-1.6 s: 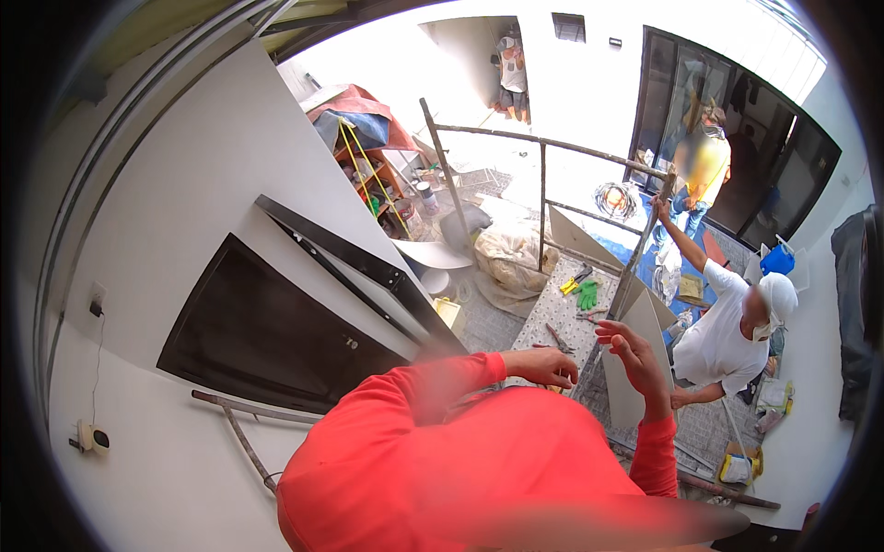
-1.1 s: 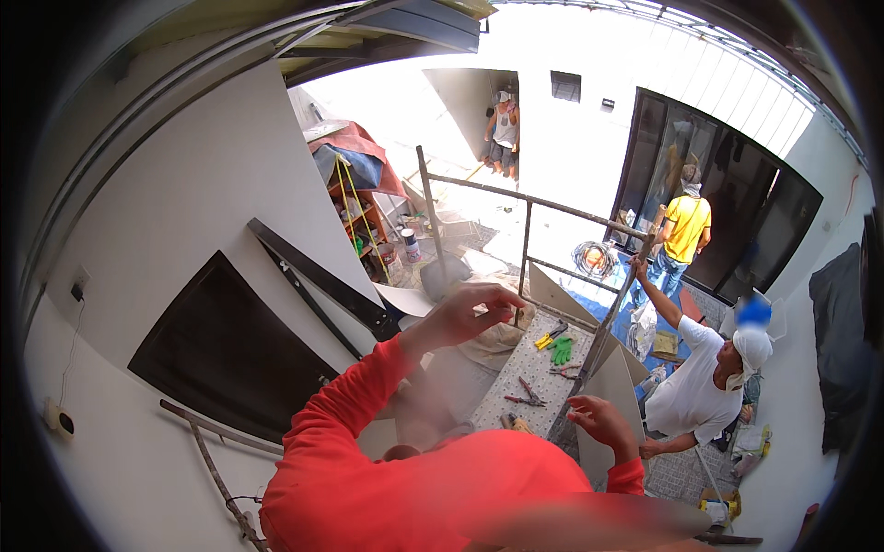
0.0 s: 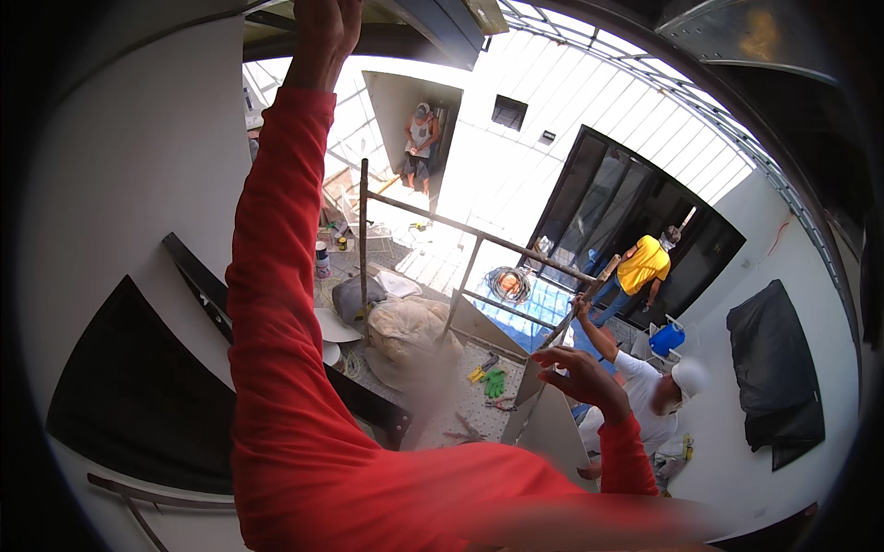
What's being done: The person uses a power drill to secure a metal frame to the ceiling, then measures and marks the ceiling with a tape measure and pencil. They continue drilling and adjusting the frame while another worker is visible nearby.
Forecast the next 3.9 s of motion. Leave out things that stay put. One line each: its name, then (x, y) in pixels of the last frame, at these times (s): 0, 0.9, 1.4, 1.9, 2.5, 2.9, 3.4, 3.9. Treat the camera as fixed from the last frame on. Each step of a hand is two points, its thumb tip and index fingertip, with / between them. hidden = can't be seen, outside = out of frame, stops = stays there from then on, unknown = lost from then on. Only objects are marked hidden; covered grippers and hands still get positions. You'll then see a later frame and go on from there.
right hand: (540, 378)/(536, 360) (512, 406)/(511, 394) (518, 411)/(517, 400) outside outside outside outside outside

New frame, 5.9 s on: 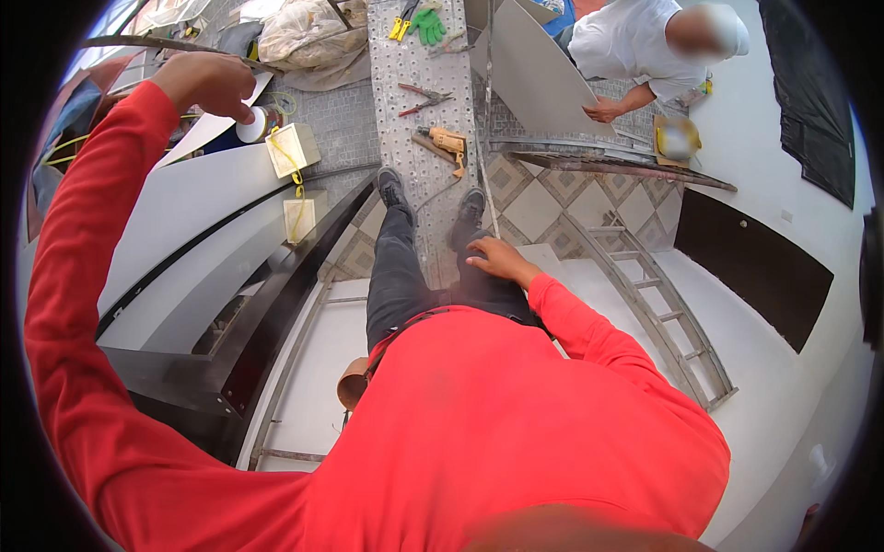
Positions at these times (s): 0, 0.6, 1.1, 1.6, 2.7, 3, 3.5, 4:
yellow corded power drill: (447, 144) (452, 141) (452, 151) (513, 210) (729, 174) (772, 145) (541, 26) (438, 75)
left hand: (245, 117)/(233, 100) (445, 149)/(452, 126) (439, 161)/(445, 141) (498, 222)/(511, 189) (214, 363)/(171, 334) (217, 377)/(174, 340) (218, 364)/(180, 333) (226, 363)/(184, 338)
right hand: (469, 263)/(471, 248) (486, 286)/(496, 274) (486, 280)/(493, 269) (521, 219)/(515, 205) (726, 183)/(712, 154) (774, 188)/(752, 125) (589, 74)/(526, 31) (528, 129)/(446, 71)

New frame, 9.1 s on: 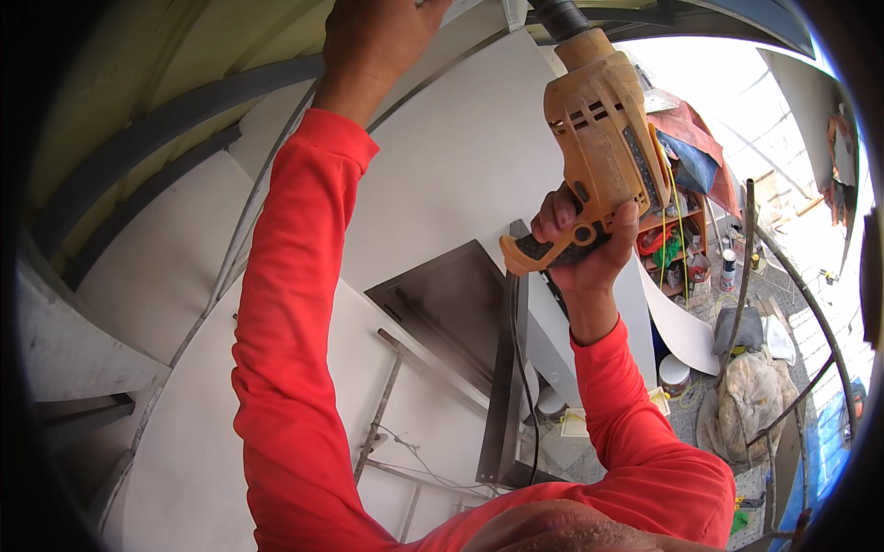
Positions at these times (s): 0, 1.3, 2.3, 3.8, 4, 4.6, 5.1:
yellow corded power drill: (601, 139) (599, 140) (597, 143) (598, 144) (605, 142) (623, 142) (620, 141)
right hand: (637, 207)/(569, 178) (635, 209)/(565, 174) (641, 207)/(566, 174) (640, 211)/(568, 178) (652, 209)/(575, 180) (676, 198)/(598, 169) (673, 201)/(594, 168)

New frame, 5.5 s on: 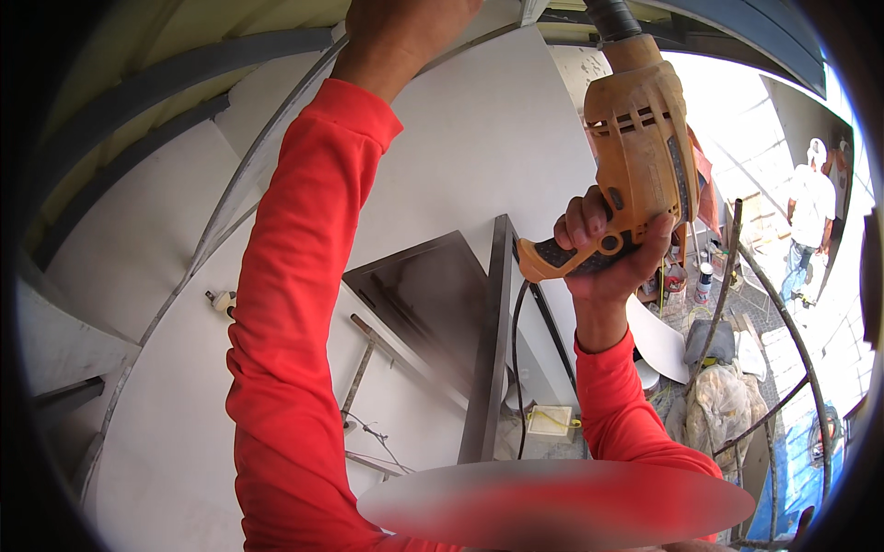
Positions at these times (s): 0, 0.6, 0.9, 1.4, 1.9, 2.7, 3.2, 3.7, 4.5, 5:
yellow corded power drill: (635, 150) (633, 151) (638, 149) (638, 149) (638, 150) (635, 149) (634, 148) (632, 149) (631, 147) (686, 268)
right hand: (678, 221)/(604, 176) (674, 220)/(599, 165) (678, 220)/(602, 168) (676, 220)/(598, 173) (676, 220)/(600, 166) (671, 220)/(599, 175) (672, 221)/(600, 180) (666, 218)/(595, 169) (672, 209)/(596, 167) (708, 328)/(659, 297)

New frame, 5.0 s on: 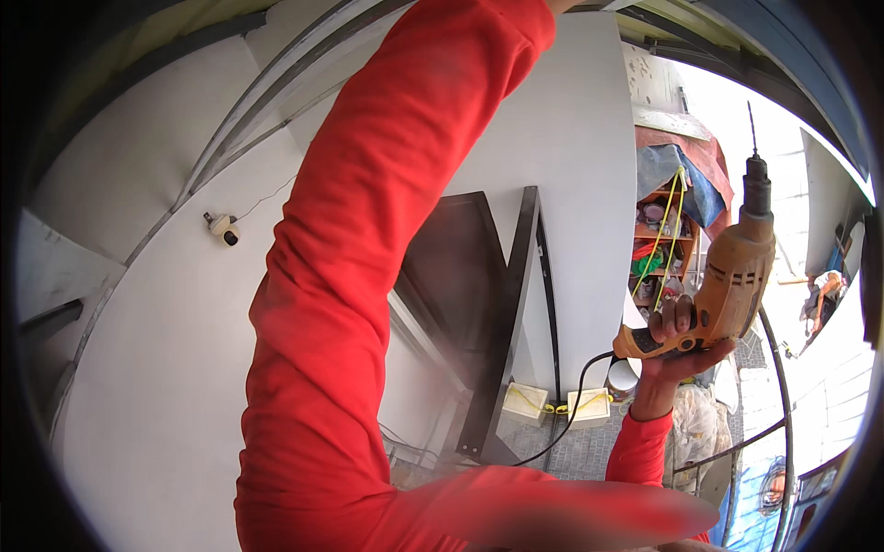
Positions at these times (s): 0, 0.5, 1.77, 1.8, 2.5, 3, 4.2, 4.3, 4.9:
yellow corded power drill: (729, 286) (735, 356) outside outside outside outside outside outside outside
left hand: outside (668, 187)/(675, 128) (525, 421)/(541, 404) (525, 421)/(542, 404) (534, 416)/(545, 400) (537, 417)/(547, 400) (378, 444)/(373, 438) (364, 433)/(359, 433) (310, 386)/(303, 394)
right hand: (735, 346)/(700, 306) (735, 417)/(709, 390) outside outside outside outside outside outside outside

